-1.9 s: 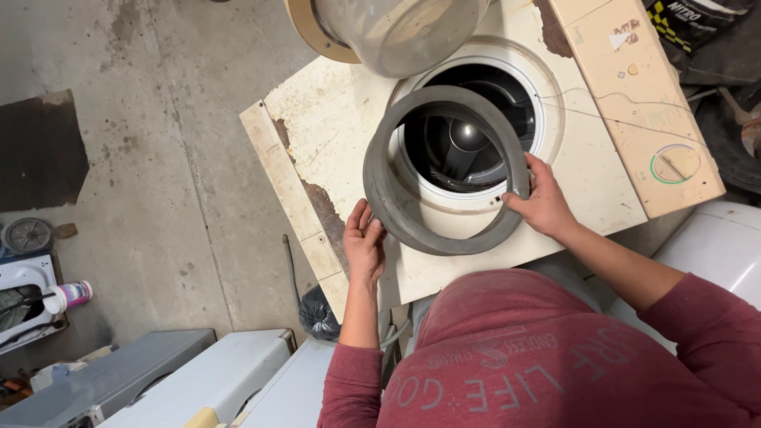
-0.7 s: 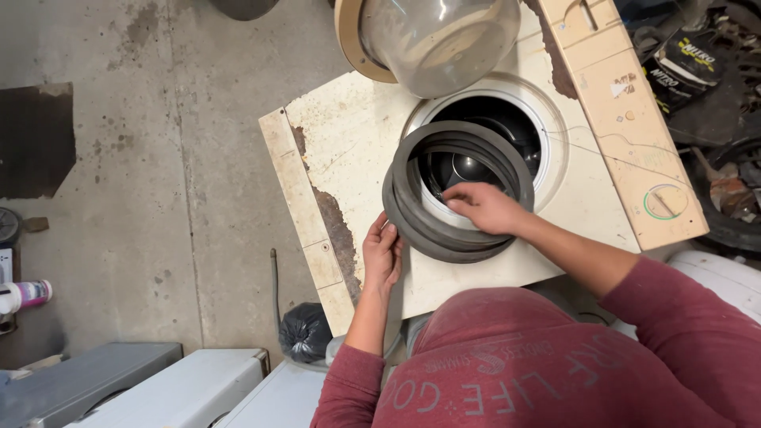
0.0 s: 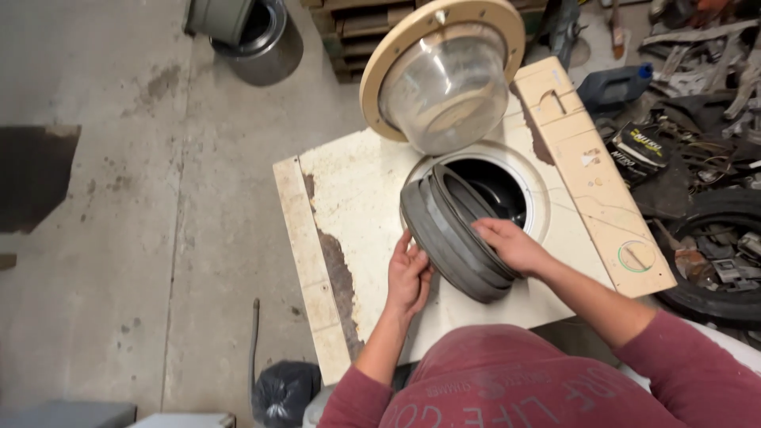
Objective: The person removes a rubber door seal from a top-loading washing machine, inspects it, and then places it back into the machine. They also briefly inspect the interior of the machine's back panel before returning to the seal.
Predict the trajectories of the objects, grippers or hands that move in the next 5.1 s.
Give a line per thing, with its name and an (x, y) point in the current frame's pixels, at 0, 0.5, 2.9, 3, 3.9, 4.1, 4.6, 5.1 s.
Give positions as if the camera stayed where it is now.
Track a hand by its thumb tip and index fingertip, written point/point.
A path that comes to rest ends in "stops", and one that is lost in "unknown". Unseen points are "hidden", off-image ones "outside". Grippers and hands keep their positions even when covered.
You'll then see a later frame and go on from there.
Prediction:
dark gray rubber door seal: (461, 234) (444, 235) hidden hidden hidden outside outside outside
left hand: (425, 254)/(414, 228) (392, 265)/(398, 232) unknown
right hand: (478, 229)/(467, 234) (508, 278)/(500, 239) (369, 255)/(372, 244) (259, 249)/(264, 220) (298, 57)/(317, 47) (343, 31)/(358, 31) outside outside

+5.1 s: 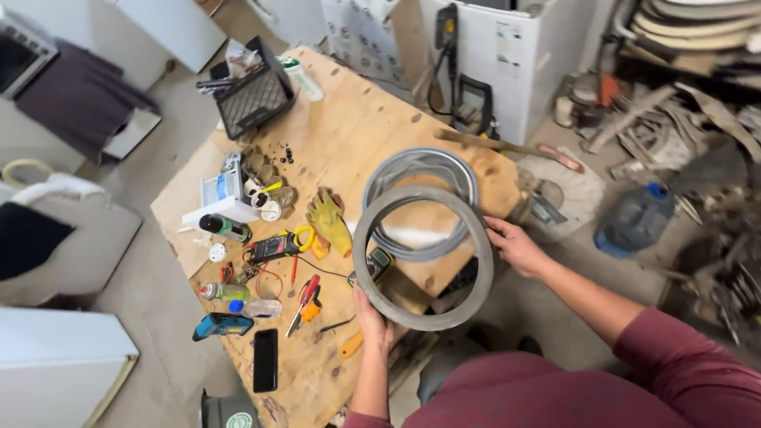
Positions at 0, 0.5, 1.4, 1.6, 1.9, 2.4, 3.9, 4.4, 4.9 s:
dark gray rubber door seal: (422, 258) (421, 201) (419, 216) (420, 218) (415, 221) (415, 227) (439, 205) (403, 202) (410, 221)
light blue-gray rubber door seal: (420, 200) (420, 200) (420, 200) (420, 200) (420, 200) (420, 200) (420, 200) (390, 183) (404, 212)
wooden-handled broom: (505, 147) (505, 147) (505, 147) (505, 147) (499, 145) (470, 107) (441, 109) stops
left hand: (357, 287)/(360, 271) (366, 222)/(370, 215) (365, 236)/(369, 234) (367, 234)/(370, 231) (370, 247)/(371, 243) (370, 254)/(371, 251) (379, 253)/(373, 250) (350, 246)/(356, 239) (376, 263)/(366, 257)
right hand: (486, 232)/(478, 221) (472, 177)/(467, 170) (475, 181)/(469, 176) (475, 178)/(469, 175) (485, 148)/(489, 131) (440, 108)/(437, 98) (477, 143)/(465, 165) (432, 149)/(421, 144) (462, 196)/(448, 174)

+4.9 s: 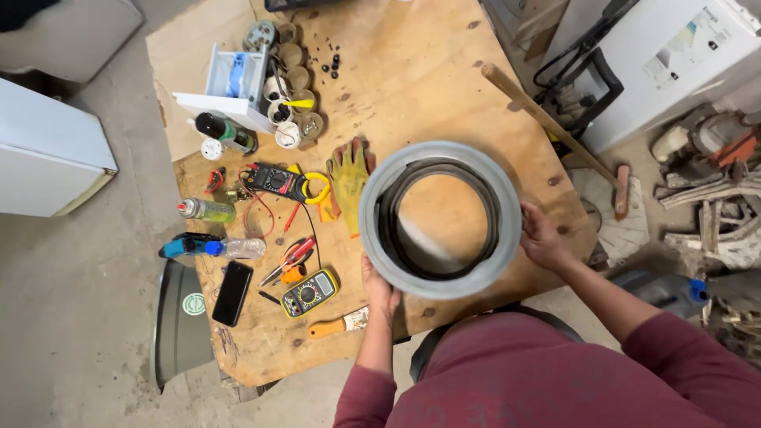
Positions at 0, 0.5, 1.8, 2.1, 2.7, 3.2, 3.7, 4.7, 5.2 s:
dark gray rubber door seal: (440, 221) (451, 229) (454, 232) (451, 234) (454, 234) (452, 234) (451, 241) (485, 272) (514, 272)
light blue-gray rubber door seal: (440, 219) (452, 227) (456, 230) (454, 235) (459, 232) (457, 231) (456, 237) (484, 253) (508, 247)
left hand: (382, 253)/(374, 242) (382, 265)/(381, 255) (387, 252)/(379, 237) (385, 256)/(379, 240) (384, 252)/(384, 240) (379, 255)/(380, 241) (393, 283)/(392, 276) (417, 330)/(420, 320) (430, 311)/(421, 301)
right hand: (513, 229)/(513, 199) (543, 219)/(535, 210) (519, 210)/(527, 181) (518, 218)/(525, 187) (519, 213)/(524, 183) (528, 214)/(527, 188) (542, 234)/(535, 220) (582, 293)/(576, 284) (609, 267)/(604, 270)

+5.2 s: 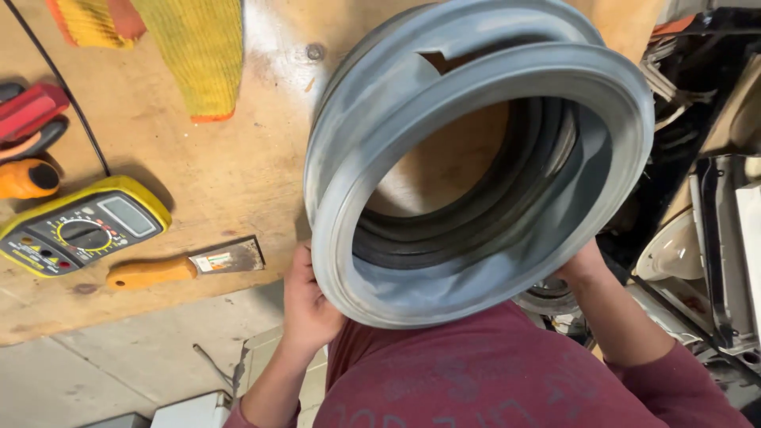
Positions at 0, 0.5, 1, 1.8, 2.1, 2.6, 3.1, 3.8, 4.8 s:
dark gray rubber door seal: (458, 184) (464, 169) (433, 158) (470, 167) (563, 32) (514, 131) (504, 157) (499, 188) (525, 180)
light blue-gray rubber door seal: (478, 169) (475, 162) (438, 160) (472, 162) (493, 183) (472, 230) (470, 246) (467, 266) (486, 249)
left hand: (350, 273)/(336, 251) (317, 230)/(316, 211) (298, 190)/(297, 172) (309, 232)/(313, 183) (296, 225)/(294, 160) (269, 216)/(277, 148) (301, 189)/(298, 144) (301, 211)/(287, 174) (318, 204)/(317, 182)
right hand: (565, 209)/(549, 198) (586, 178)/(577, 161) (578, 142)/(548, 132) (578, 181)/(569, 116) (639, 175)/(659, 107) (640, 163)/(670, 113) (651, 177)/(682, 156) (647, 189)/(668, 187) (663, 177)/(701, 158)

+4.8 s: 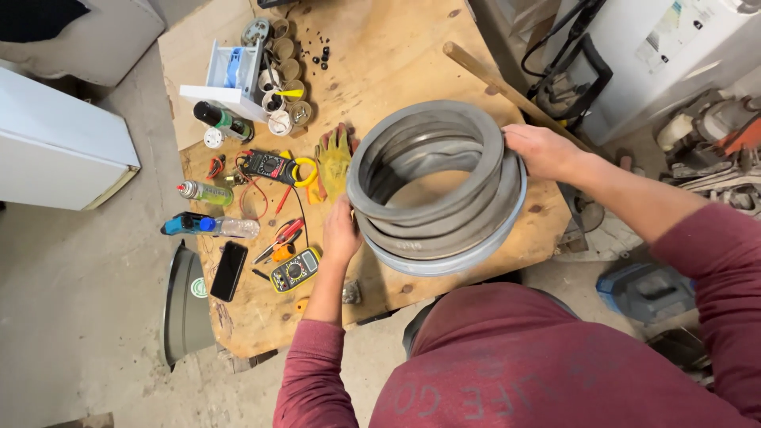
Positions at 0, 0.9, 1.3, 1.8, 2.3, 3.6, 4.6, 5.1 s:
dark gray rubber door seal: (432, 178) (437, 201) (442, 197) (445, 194) (441, 195) (450, 210) stops
light blue-gray rubber door seal: (444, 224) (444, 210) (440, 210) (441, 208) (442, 205) (456, 212) stops
left hand: (363, 213)/(355, 194) (377, 252)/(373, 233) (449, 278)/(405, 254) (450, 278)/(410, 256) (420, 280)/(392, 257) (401, 256)/(395, 247) (395, 245)/(396, 243) (394, 244)/(394, 239)
right hand: (506, 160)/(495, 143) (528, 205)/(515, 175) (500, 250)/(514, 193) (505, 250)/(510, 197) (518, 223)/(512, 197) (540, 212)/(544, 208) stops

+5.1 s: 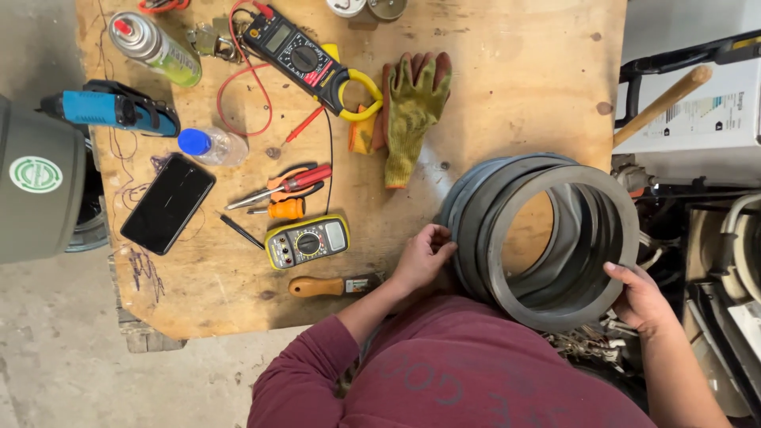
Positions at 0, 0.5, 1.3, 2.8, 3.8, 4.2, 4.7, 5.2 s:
dark gray rubber door seal: (549, 245) (567, 249) (595, 257) (613, 44) (601, 88) stops
light blue-gray rubber door seal: (516, 228) (517, 222) (513, 225) (513, 225) (526, 238) (527, 249) (499, 244) (503, 250)
left hand: (454, 245)/(448, 235) (469, 257)/(464, 235) (488, 269)/(468, 240) (486, 66)/(476, 55) (459, 282)/(448, 273) (453, 292)/(446, 277) (419, 232)/(417, 218) (439, 280)/(423, 268)
right hand: (611, 265)/(599, 257) (601, 272)/(595, 264) (584, 265)/(580, 245) (585, 100)/(600, 80) (589, 255)/(594, 237) (592, 267)/(591, 252) (550, 305)/(540, 293) (578, 246)/(570, 226)

